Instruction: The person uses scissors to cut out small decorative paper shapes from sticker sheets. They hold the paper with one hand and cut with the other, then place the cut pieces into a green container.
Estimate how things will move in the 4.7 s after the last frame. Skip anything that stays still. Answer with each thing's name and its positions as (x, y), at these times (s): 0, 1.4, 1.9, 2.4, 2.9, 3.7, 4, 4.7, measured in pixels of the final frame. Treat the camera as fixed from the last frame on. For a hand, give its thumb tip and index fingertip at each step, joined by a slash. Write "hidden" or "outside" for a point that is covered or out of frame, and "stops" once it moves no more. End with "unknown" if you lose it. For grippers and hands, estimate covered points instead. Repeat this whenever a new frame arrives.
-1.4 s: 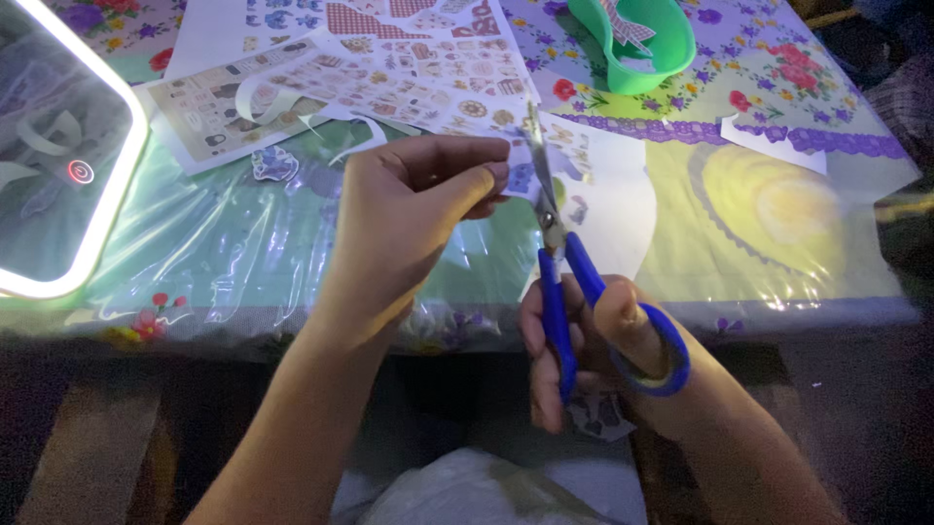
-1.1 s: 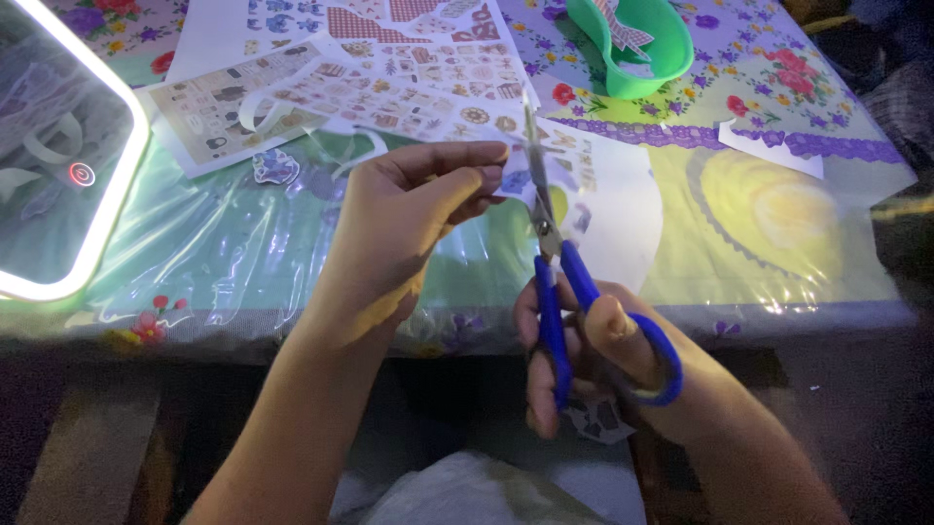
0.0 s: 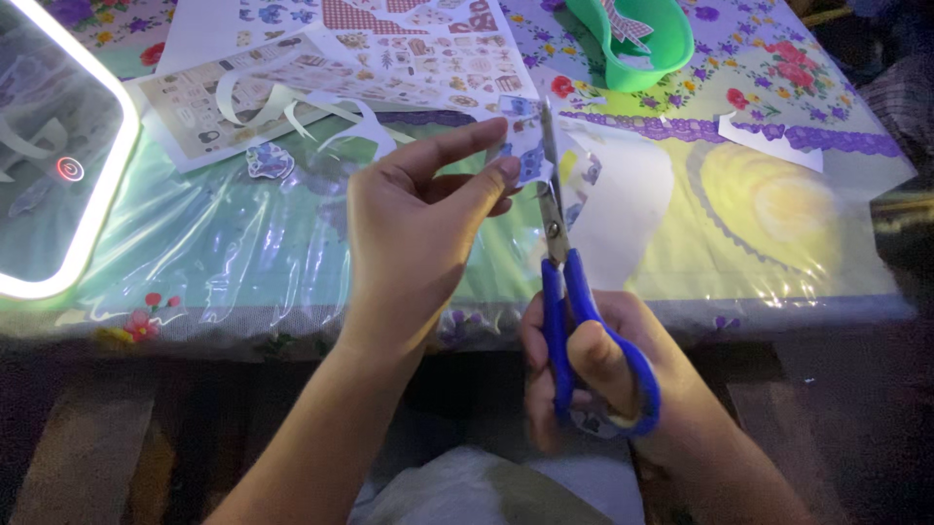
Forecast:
blue-handled scissors: (556, 245) (534, 225) (500, 207) (509, 207) (512, 222) (508, 214) (509, 215) (504, 226)
large sheet of brown and blue stickers: (496, 124) (466, 137) (454, 131) (453, 137) (455, 144) (461, 133) (459, 133) (456, 145)
blue cartoon sticker cutout: (528, 160) (462, 153) (442, 116) (451, 132) (449, 143) (487, 154) (470, 147) (445, 145)
left hand: (511, 165)/(503, 131) (434, 128)/(390, 74) (423, 128)/(435, 169) (426, 137)/(428, 173) (430, 127)/(427, 165) (470, 161)/(479, 196) (442, 151)/(458, 172) (420, 124)/(435, 150)
right hand: (593, 336)/(538, 360) (602, 319)/(550, 344) (537, 296)/(504, 321) (592, 296)/(528, 330) (621, 313)/(536, 330) (562, 287)/(490, 334) (553, 301)/(512, 336) (603, 333)/(508, 345)

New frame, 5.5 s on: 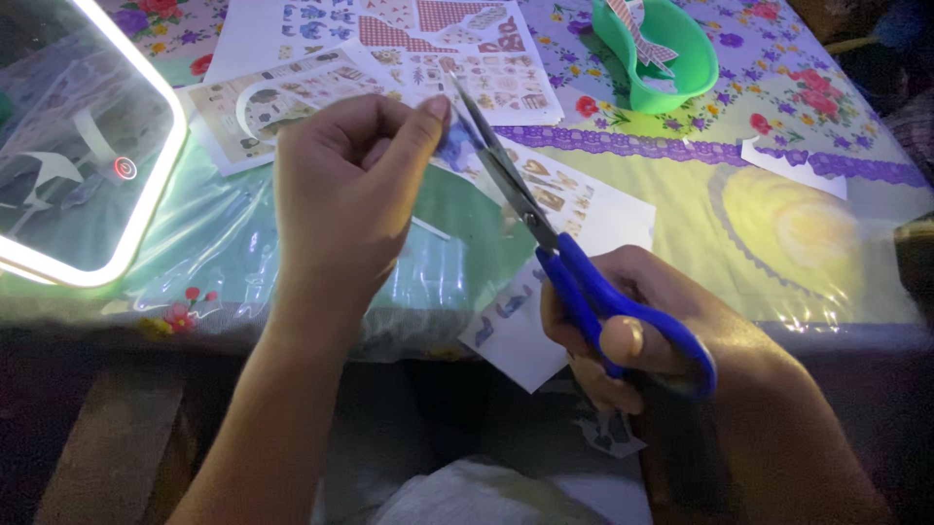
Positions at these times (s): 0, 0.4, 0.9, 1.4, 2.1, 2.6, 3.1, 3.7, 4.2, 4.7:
blue-handled scissors: (543, 233) (542, 229) (532, 235) (520, 239) (539, 221) (547, 222) (541, 238) (539, 229) (533, 231) (539, 226)
blue cartoon sticker cutout: (457, 146) (462, 146) (448, 141) (461, 127) (495, 138) (512, 154) (480, 153) (506, 165) (486, 158) (505, 172)
left hand: (440, 104)/(444, 148) (441, 115)/(445, 152) (381, 83)/(394, 123) (455, 125)/(469, 165) (479, 133)/(490, 167) (494, 145)/(498, 175) (471, 117)/(476, 152) (487, 146)/(485, 180) (464, 122)/(470, 166) (499, 166)/(495, 209)
right hand: (615, 306)/(555, 307) (633, 337)/(577, 351) (585, 343)/(565, 354) (560, 345)/(525, 362) (583, 318)/(535, 341) (626, 318)/(530, 342) (600, 349)/(557, 349) (602, 324)/(530, 344) (580, 324)/(540, 347) (607, 328)/(527, 342)

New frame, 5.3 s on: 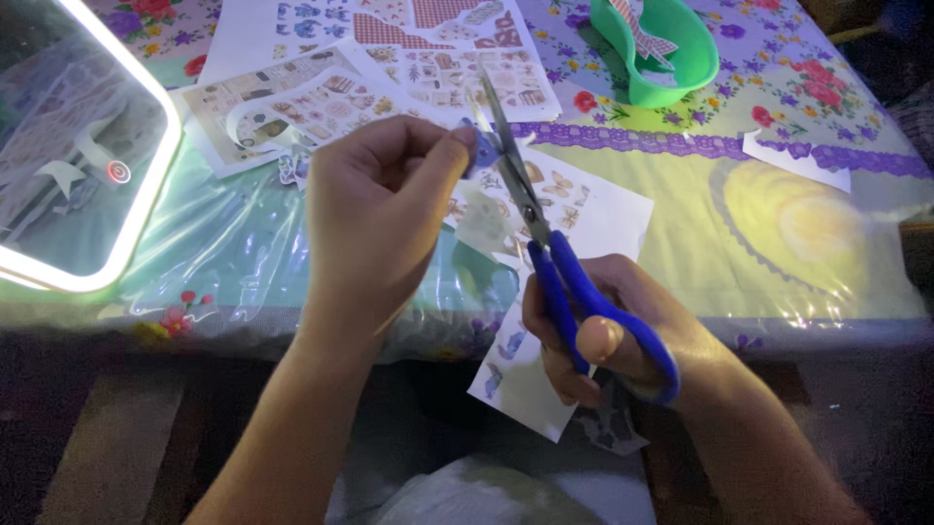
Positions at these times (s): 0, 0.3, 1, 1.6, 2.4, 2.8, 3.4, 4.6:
blue-handled scissors: (539, 229) (531, 236) (544, 199) (580, 188) (581, 238) (674, 273) (662, 299) (578, 248)
large sheet of brown and blue stickers: (482, 163) (481, 164) (485, 164) (485, 164) (524, 163) (514, 151) (534, 146) (559, 141)
blue cartoon sticker cutout: (479, 147) (470, 142) (391, 151) (292, 169) stops
blue cartoon sticker cutout: hidden hidden hidden hidden hidden (515, 186) (542, 176) (532, 190)
left hand: (467, 136)/(475, 152) (456, 115)/(462, 140) (381, 141)/(369, 147) (251, 139)/(214, 126) (514, 172)/(515, 151) (485, 149)/(490, 151) (523, 168)/(517, 170) (536, 193)/(506, 153)
right hand: (609, 340)/(556, 341) (591, 343)/(558, 350) (546, 264)/(540, 304) (591, 241)/(566, 287) (677, 291)/(568, 329) (844, 338)/(693, 395) (802, 329)/(685, 373) (640, 267)/(574, 343)

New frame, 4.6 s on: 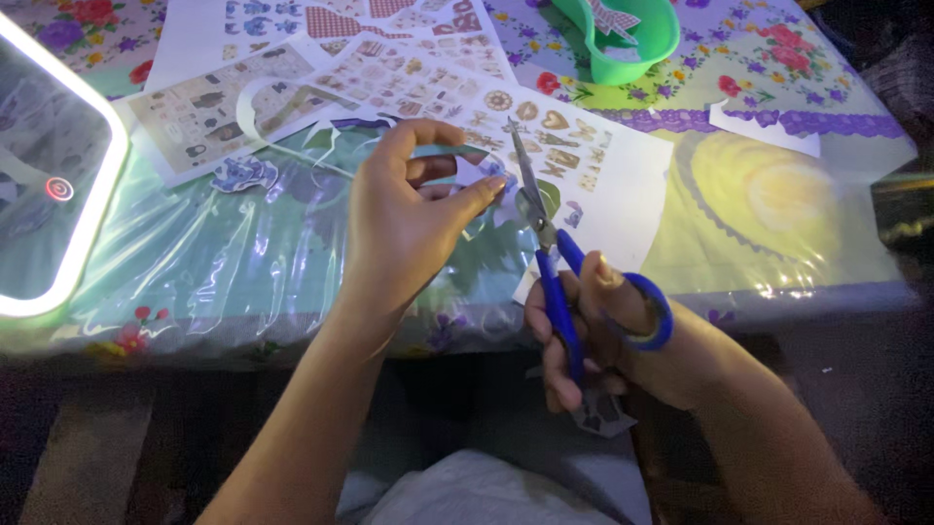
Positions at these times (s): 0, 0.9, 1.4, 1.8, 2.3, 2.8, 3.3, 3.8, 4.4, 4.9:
blue-handled scissors: (544, 235) (537, 234) (535, 237) (538, 237) (544, 238) (546, 235) (548, 225) (542, 229) (543, 231) (613, 158)
large sheet of brown and blue stickers: (504, 124) (497, 124) (503, 126) (506, 126) (502, 139) (505, 143) (510, 144) (504, 142) (497, 153) (512, 143)
blue cartoon sticker cutout: (496, 178) (495, 174) (502, 182) (495, 177) (490, 178) (499, 175) (512, 178) (490, 180) (472, 176) (448, 159)
left hand: (499, 181)/(467, 141) (480, 185)/(476, 165) (486, 196)/(489, 181) (473, 190)/(477, 176) (462, 183)/(472, 170) (469, 179)/(481, 165) (486, 191)/(494, 175) (456, 180)/(468, 174) (450, 172)/(455, 157) (434, 161)/(446, 149)
right hand: (605, 250)/(548, 332) (588, 264)/(536, 329) (588, 261)/(530, 333) (584, 269)/(551, 342) (612, 289)/(568, 348) (601, 283)/(562, 342) (606, 259)/(554, 341) (596, 284)/(571, 346) (611, 294)/(584, 346) (609, 188)/(584, 246)

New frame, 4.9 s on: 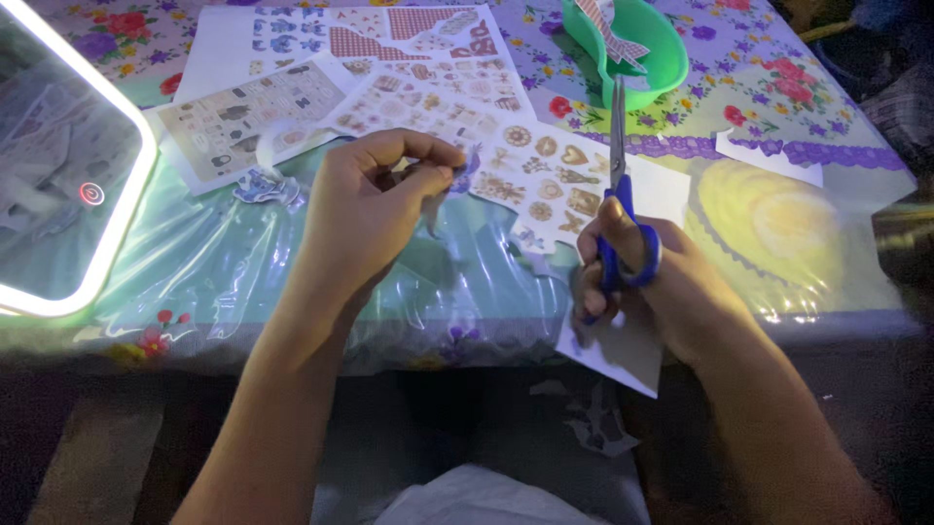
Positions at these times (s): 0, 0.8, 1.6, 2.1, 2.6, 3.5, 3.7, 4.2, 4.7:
blue-handled scissors: (617, 175) (588, 108) (550, 182) (502, 221) (527, 209) (620, 79) (600, 77) (521, 206) (523, 210)
blue cartoon sticker cutout: (460, 172) (486, 212) (437, 146) (464, 160) (439, 133) (476, 179) (462, 169) (445, 120) (459, 135)
left hand: (446, 174)/(458, 163) (480, 202)/(457, 148) (423, 161)/(441, 177) (457, 163)/(473, 174) (434, 145)/(447, 153) (454, 183)/(459, 204) (447, 176)/(448, 197) (421, 121)/(430, 146) (447, 136)/(457, 156)
right hand: (613, 203)/(588, 258) (507, 209)/(516, 186) (605, 231)/(510, 279) (531, 292)/(499, 329) (547, 277)/(524, 318) (510, 164)/(552, 144) (531, 146)/(535, 159) (636, 255)/(555, 297) (642, 289)/(553, 318)

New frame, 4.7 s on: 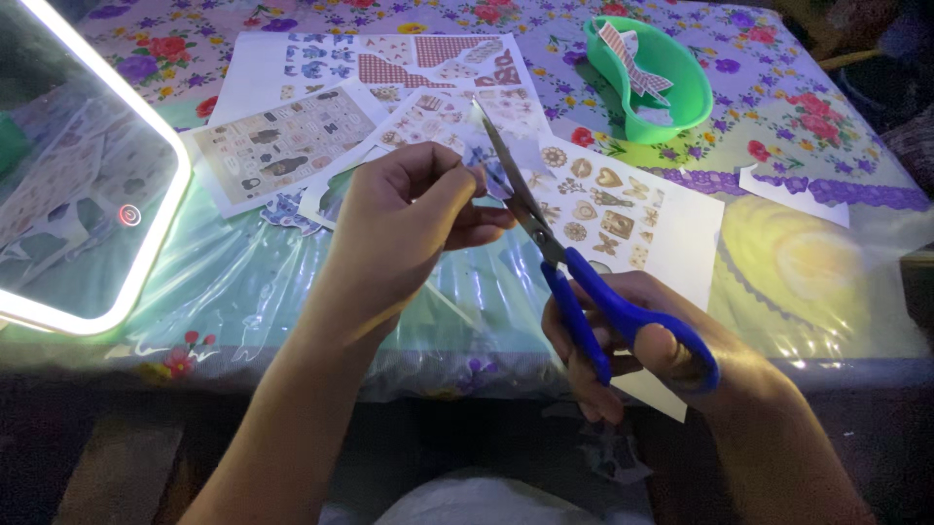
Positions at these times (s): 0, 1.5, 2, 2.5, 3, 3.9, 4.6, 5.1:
blue cartoon sticker cutout: (486, 169) (509, 177) (520, 186) (522, 181) (491, 176) (516, 192) (507, 177) (507, 183)
left hand: (474, 171)/(484, 189) (493, 187)/(499, 213) (494, 189)/(510, 202) (510, 198)/(529, 219) (460, 147)/(470, 179) (507, 187)/(512, 211) (488, 170)/(500, 187) (492, 173)/(497, 195)
right hand: (675, 346)/(575, 355) (607, 369)/(533, 356) (600, 363)/(522, 342) (584, 343)/(514, 334) (591, 375)/(536, 363) (618, 361)/(530, 351) (625, 370)/(554, 362) (629, 379)/(550, 360)

